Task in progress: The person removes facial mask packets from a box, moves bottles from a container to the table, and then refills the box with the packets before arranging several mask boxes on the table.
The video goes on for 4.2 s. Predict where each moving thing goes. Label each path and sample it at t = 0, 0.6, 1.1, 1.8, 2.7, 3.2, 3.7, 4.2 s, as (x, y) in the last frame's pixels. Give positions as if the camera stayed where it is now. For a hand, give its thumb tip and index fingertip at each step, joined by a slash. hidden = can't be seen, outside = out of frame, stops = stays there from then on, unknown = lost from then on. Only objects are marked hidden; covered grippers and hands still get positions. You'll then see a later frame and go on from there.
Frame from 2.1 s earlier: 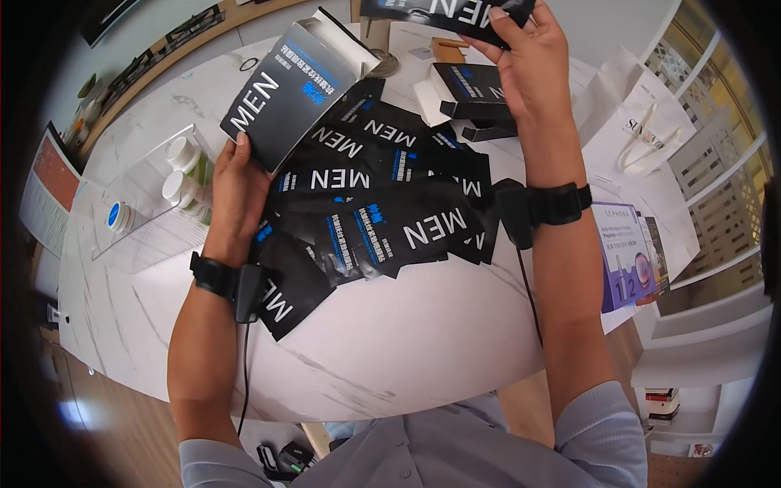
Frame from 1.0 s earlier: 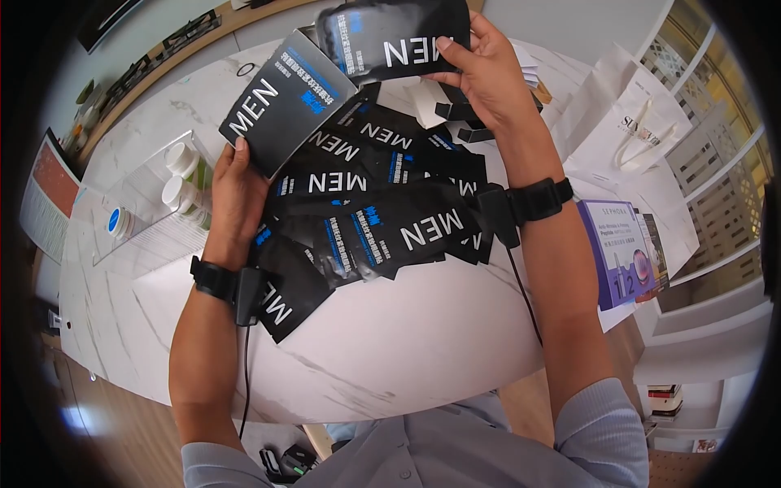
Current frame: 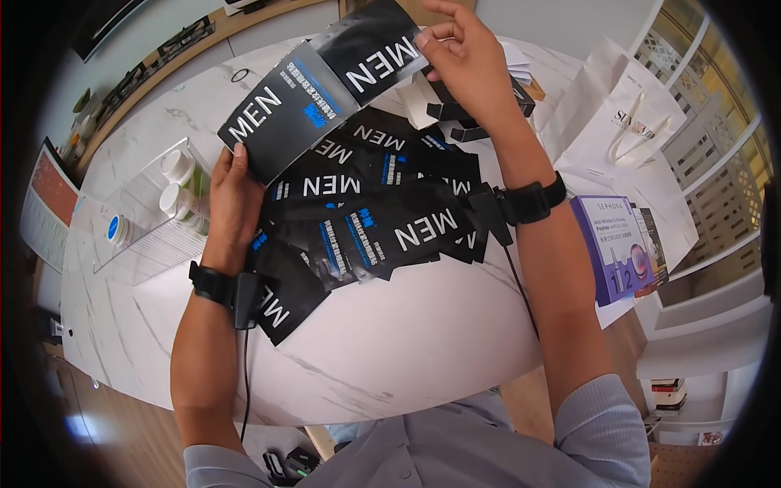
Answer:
black MEN mask box: (288, 111) (290, 111) (287, 109) (295, 111) (262, 98) (265, 99) (266, 99) (278, 103)
black MEN mask packet: (362, 57) (341, 64) (336, 57) hidden hidden hidden hidden hidden
black MEN mask packet: (409, 229) (409, 229) (409, 229) (409, 229) (409, 229) (406, 231) (377, 180) (430, 26)
left hand: (238, 142)/(256, 127) (239, 141)/(256, 127) (238, 141)/(255, 127) (241, 141)/(259, 124) (221, 143)/(246, 129) (221, 143)/(244, 130) (223, 143)/(245, 131) (232, 141)/(250, 126)
right hand: (422, 43)/(427, 13) (370, 79)/(358, 58) (371, 77)/(348, 63) (369, 79)/(370, 73) (355, 162)/(352, 142) (374, 221)/(355, 184) (344, 161)/(344, 134) outside

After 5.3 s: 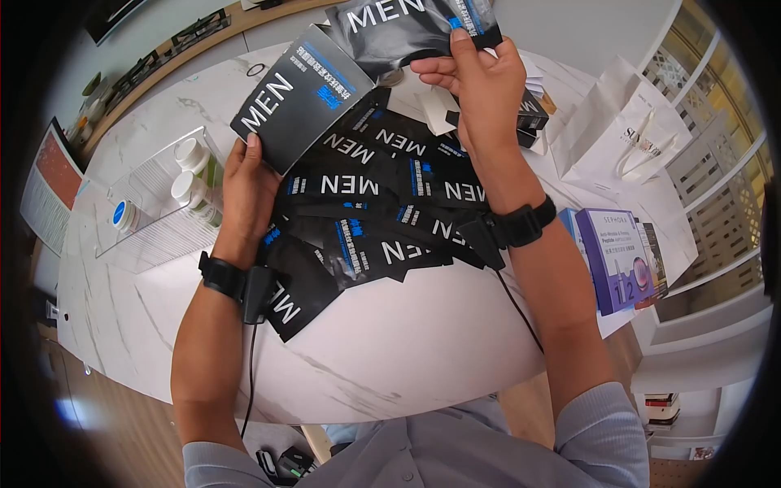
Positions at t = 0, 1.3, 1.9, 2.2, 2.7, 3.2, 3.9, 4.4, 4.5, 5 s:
black MEN mask packet: (409, 27) (372, 48) (368, 68) hidden hidden hidden hidden hidden hidden hidden
black MEN mask packet: (393, 138) (393, 138) (393, 138) (393, 138) (393, 138) (393, 138) (371, 154) (369, 178) (371, 189) (421, 67)
right hand: (457, 31)/(462, 39) (420, 50)/(421, 27) (398, 72)/(377, 58) (388, 78)/(367, 65) (387, 81)/(365, 66) (372, 130)/(359, 113) (360, 183)/(350, 141) (367, 193)/(350, 171) (366, 189)/(344, 180) (414, 94)/(402, 65)

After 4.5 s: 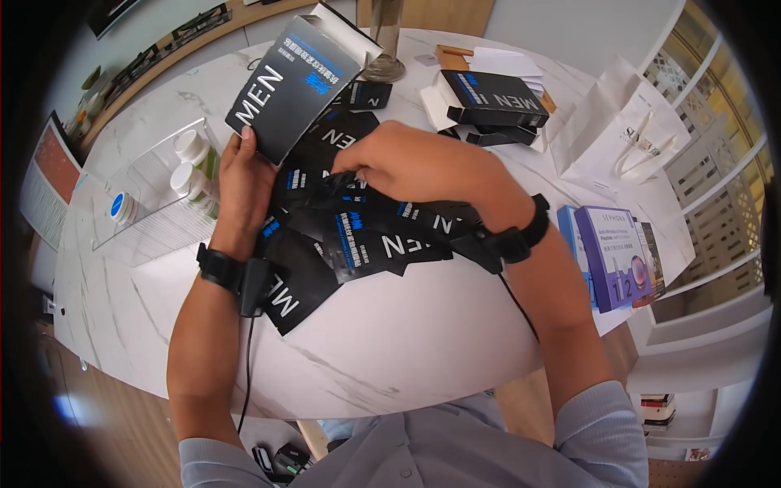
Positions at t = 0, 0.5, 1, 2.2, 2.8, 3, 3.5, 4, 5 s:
black MEN mask box: (293, 87) (294, 91) (307, 101) (318, 120) (328, 130) (317, 116) (308, 108) stops
black MEN mask packet: (372, 182) (426, 61) (443, 91) (449, 131) (448, 143) (427, 107) (404, 75) (375, 81) hidden
left hand: (245, 124)/(266, 115) (246, 125)/(267, 114) (249, 125)/(274, 114) (258, 128)/(284, 121) (264, 127)/(291, 121) (257, 128)/(283, 120) (250, 128)/(275, 118) stops
right hand: (367, 181)/(345, 173) (418, 86)/(407, 57) (446, 100)/(461, 100) (446, 120)/(448, 111) (435, 126)/(435, 118) (432, 72)/(420, 49) (441, 49)/(434, 14) (416, 62)/(412, 43) (379, 92)/(368, 81)

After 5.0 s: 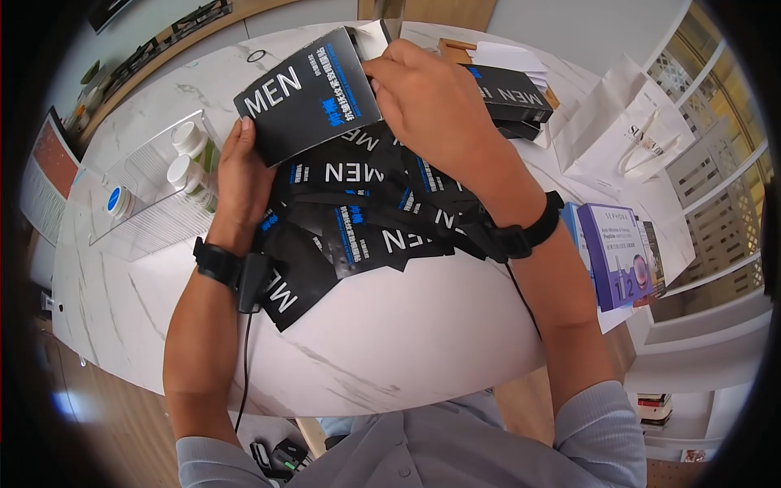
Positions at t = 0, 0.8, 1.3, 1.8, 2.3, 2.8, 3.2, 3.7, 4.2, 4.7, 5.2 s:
black MEN mask box: (307, 96) (296, 89) (296, 90) (296, 89) (296, 89) (295, 90) (294, 88) (296, 90) (299, 90) (297, 89) (293, 87)
black MEN mask packet: (439, 182) (439, 182) (441, 193) (433, 191) (445, 38) (422, 12) (417, 7) (400, 33) hidden hidden hidden
right hand: (382, 83)/(371, 71) (426, 196)/(401, 149) (401, 194)/(394, 144) (417, 195)/(394, 146) (495, 12)/(501, 16) (483, 4)/(487, 11) (488, 7)/(489, 14) (451, 24)/(452, 24) (397, 58)/(388, 40) (393, 91)/(399, 89) (390, 181)/(381, 143)

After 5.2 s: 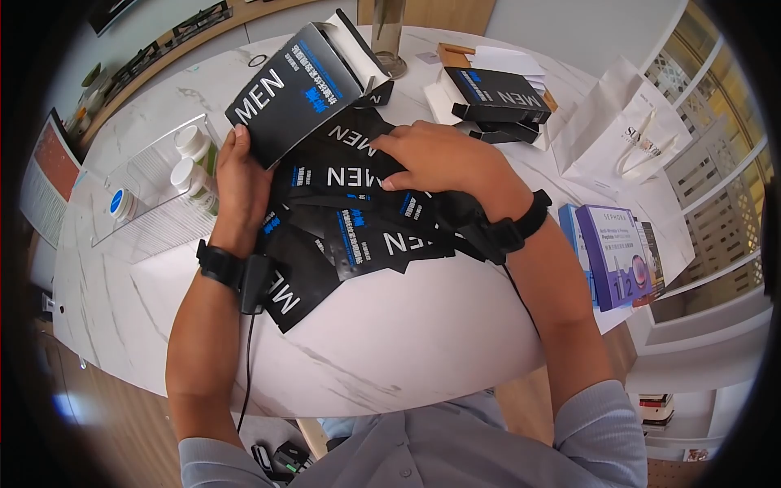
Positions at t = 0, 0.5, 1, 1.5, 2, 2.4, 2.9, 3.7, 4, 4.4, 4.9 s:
black MEN mask packet: (421, 150) (423, 150) (425, 150) (431, 23) (409, 40) (410, 42) (412, 43) (418, 45) (418, 45) (418, 45) (412, 48)
black MEN mask packet: (458, 186) (461, 192) (464, 196) (468, 208) stops
right hand: (391, 185)/(382, 147) (392, 189)/(383, 145) (399, 111)/(392, 101) (493, 18)/(488, 21) (457, 29)/(454, 29) (459, 33)/(457, 32) (462, 36)/(459, 33) (470, 32)/(466, 28) (471, 31)/(468, 27) (477, 35)/(472, 30) (464, 37)/(460, 35)

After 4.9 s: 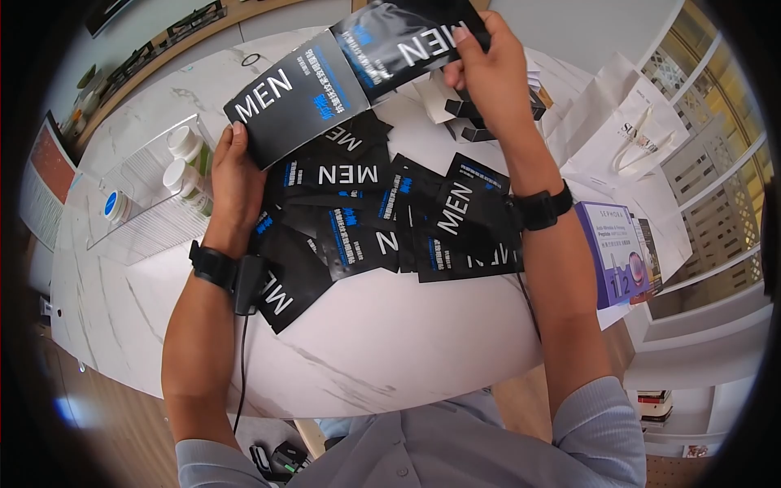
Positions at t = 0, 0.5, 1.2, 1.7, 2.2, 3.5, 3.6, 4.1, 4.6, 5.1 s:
black MEN mask packet: (463, 205) (463, 205) (463, 205) (463, 205) (464, 212) (405, 19) (404, 21) (377, 27) (347, 53) (332, 53)
right hand: (457, 33)/(453, 31) (407, 55)/(403, 36) (379, 81)/(365, 69) (419, 185)/(394, 146) (480, 210)/(449, 173) (431, 9)/(439, 3) (424, 8)/(434, 10) (377, 38)/(379, 40) (374, 44)/(374, 33) (356, 65)/(350, 45)

